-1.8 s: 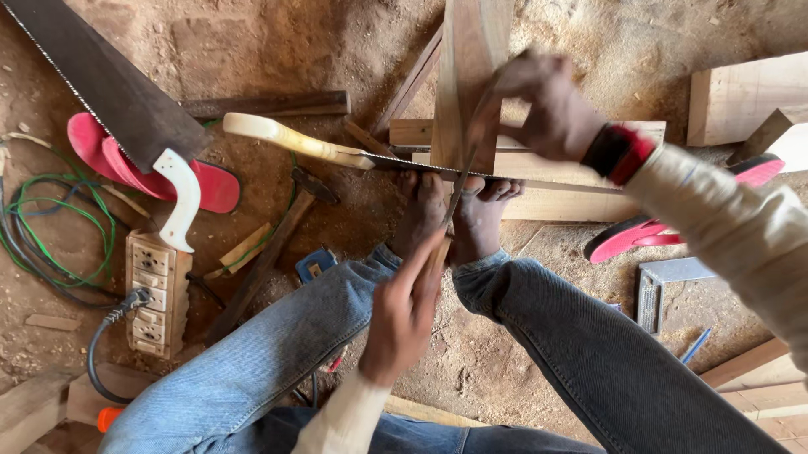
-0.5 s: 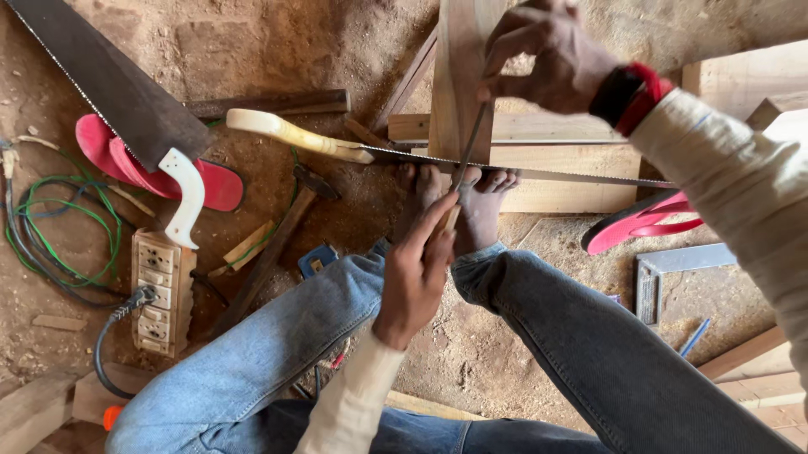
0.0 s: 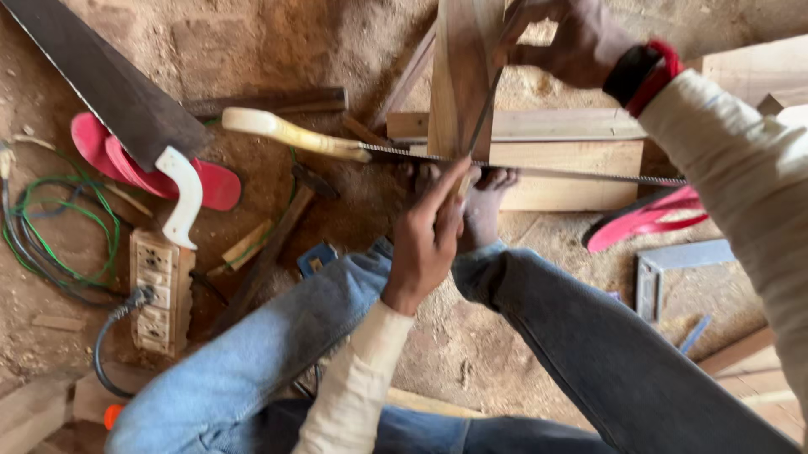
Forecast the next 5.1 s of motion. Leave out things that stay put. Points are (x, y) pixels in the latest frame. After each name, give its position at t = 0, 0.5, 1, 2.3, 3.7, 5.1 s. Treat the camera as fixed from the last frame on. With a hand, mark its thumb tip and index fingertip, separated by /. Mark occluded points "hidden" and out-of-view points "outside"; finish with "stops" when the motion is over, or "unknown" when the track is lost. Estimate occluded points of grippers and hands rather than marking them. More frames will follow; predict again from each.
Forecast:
metal file with wooden handle: (477, 131) (461, 164) (457, 173) (454, 162) (439, 207) (460, 145)
left hand: (457, 208)/(460, 172) (444, 236)/(447, 199) (440, 243)/(444, 206) (432, 241)/(438, 202) (423, 269)/(425, 228) (441, 220)/(442, 182)
right hand: (490, 81)/(494, 72) (481, 102)/(485, 90) (472, 109)/(476, 96) (476, 100)/(485, 86) (463, 135)/(466, 130) (481, 69)/(489, 65)

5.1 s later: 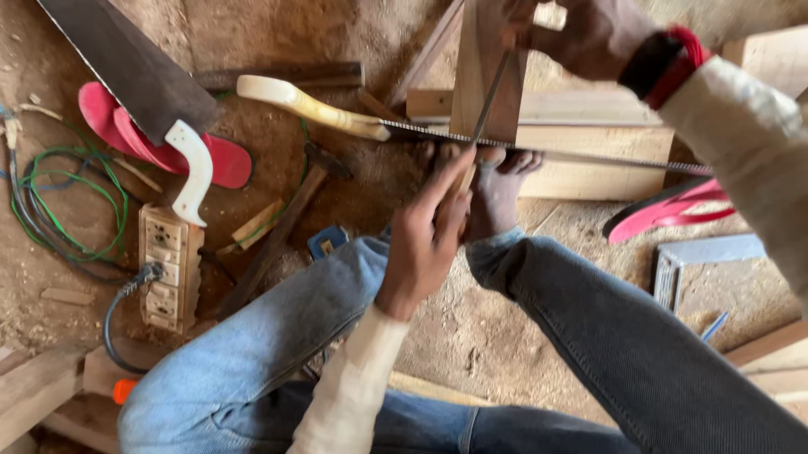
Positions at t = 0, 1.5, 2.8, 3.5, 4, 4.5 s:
metal file with wooden handle: (480, 126) (455, 166) (464, 135) (450, 183) (476, 152) (489, 128)
left hand: (458, 203)/(461, 163) (434, 234)/(438, 198) (440, 209)/(445, 170) (429, 252)/(437, 214) (455, 224)/(461, 186) (462, 215)/(472, 176)
right hand: (505, 46)/(514, 41) (477, 92)/(483, 82) (487, 60)/(496, 54) (484, 96)/(490, 88) (501, 72)/(511, 64) (509, 57)/(521, 45)

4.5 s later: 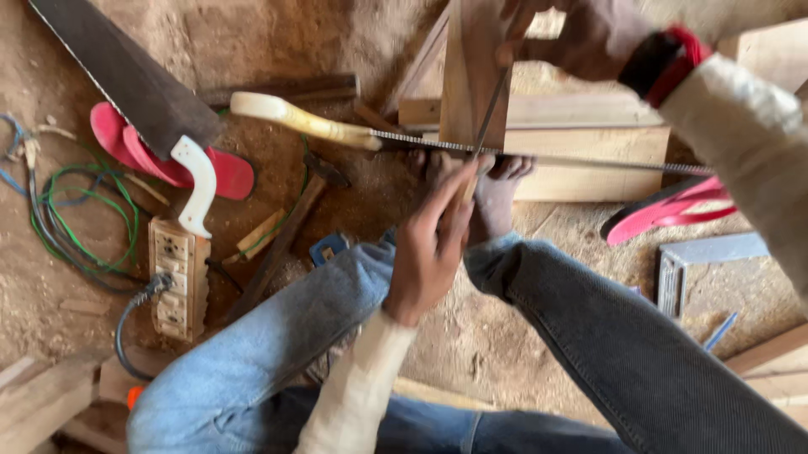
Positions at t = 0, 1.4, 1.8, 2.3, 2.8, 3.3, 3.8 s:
metal file with wooden handle: (482, 134) (458, 214) (458, 199) (479, 153) (488, 132) (495, 137) (488, 141)
left hand: (457, 220)/(466, 182) (442, 273)/(449, 236) (440, 275)/(445, 237) (455, 241)/(462, 204) (459, 226)/(466, 194) (476, 208)/(481, 178) (470, 210)/(475, 175)
right hand: (501, 63)/(513, 50) (481, 143)/(487, 127) (482, 126)/(493, 112) (511, 91)/(517, 77) (499, 73)/(503, 63) (512, 67)/(525, 59) (506, 69)/(515, 59)

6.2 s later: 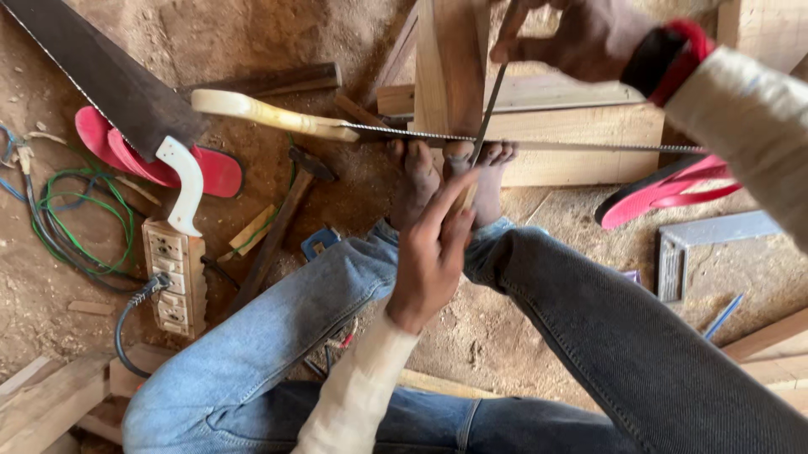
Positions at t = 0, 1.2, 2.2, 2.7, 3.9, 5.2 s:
metal file with wooden handle: (481, 136) (463, 151) (475, 116) (469, 131) (457, 130) (415, 216)
hand saw with cream handle: (422, 135) (422, 135) (422, 135) (422, 135) (422, 135) (386, 129)
left hand: (458, 229)/(462, 192) (440, 238)/(448, 201) (452, 208)/(457, 172) (453, 211)/(457, 179) (437, 213)/(439, 178) (408, 280)/(404, 235)
right hand: (493, 66)/(501, 52) (476, 71)/(489, 56) unknown

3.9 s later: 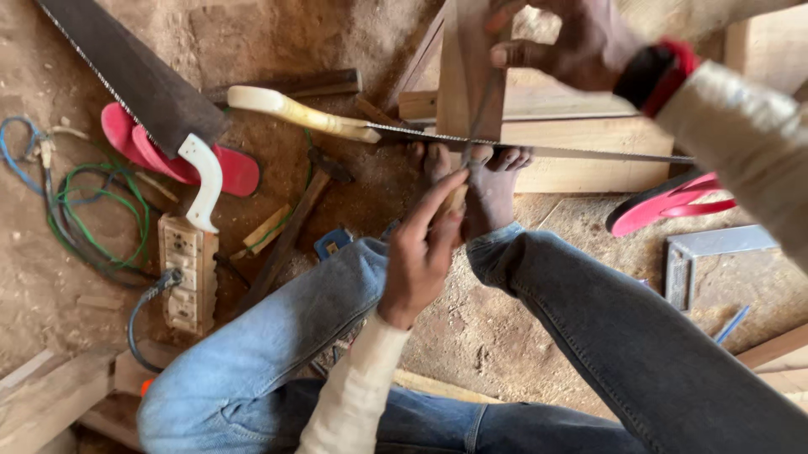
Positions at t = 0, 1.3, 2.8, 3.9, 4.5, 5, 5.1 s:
metal file with wooden handle: (472, 136) (429, 218) (475, 112) (483, 121) (465, 159) (464, 147) (446, 173)
hand saw with cream handle: (446, 137) (406, 132) stops
left hand: (451, 216)/(454, 181) (421, 279)/(418, 235) (452, 193)/(457, 155) (458, 196)/(461, 158) (446, 232)/(449, 195) (442, 221)/(441, 190) (426, 248)/(431, 209)
right hand: (494, 62)/(500, 29) (479, 122)/(485, 118) (502, 32)/(505, 21) (510, 45)/(512, 31) (498, 78)/(501, 70) (494, 74)/(495, 64) (479, 90)/(484, 82)

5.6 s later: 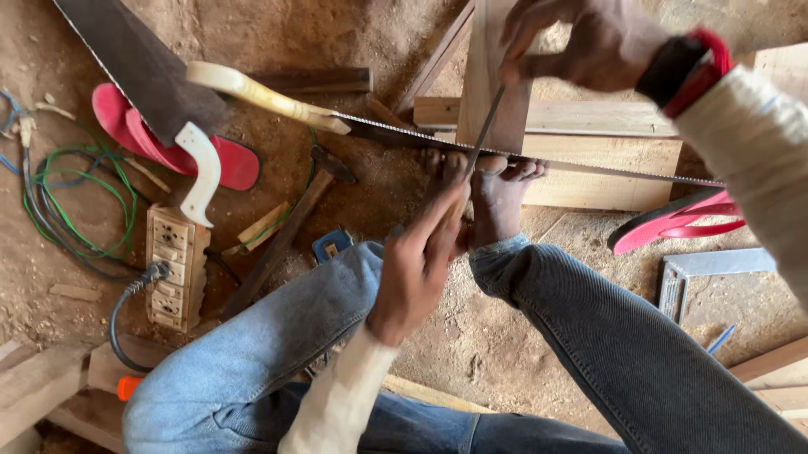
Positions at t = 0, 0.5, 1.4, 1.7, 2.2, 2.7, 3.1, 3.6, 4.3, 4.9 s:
metal file with wooden handle: (475, 155) (478, 143) (457, 184) (458, 169) (470, 151) (476, 141) (453, 182) (448, 194) (468, 139) (466, 144)
left hand: (449, 226)/(455, 191) (455, 210)/(464, 171) (427, 253)/(435, 219) (430, 239)/(438, 203) (446, 223)/(451, 186) (451, 214)/(458, 179) (427, 248)/(434, 216) (423, 255)/(432, 221) (444, 199)/(452, 165) (446, 210)/(453, 174)
right hand: (510, 80)/(512, 68) (511, 68)/(510, 53) (485, 120)/(485, 112) (496, 91)/(502, 83) (505, 72)/(505, 64) (508, 64)/(514, 54) (477, 111)/(482, 108) (476, 126)/(484, 119) (463, 148)/(489, 126) (483, 170)/(496, 167)

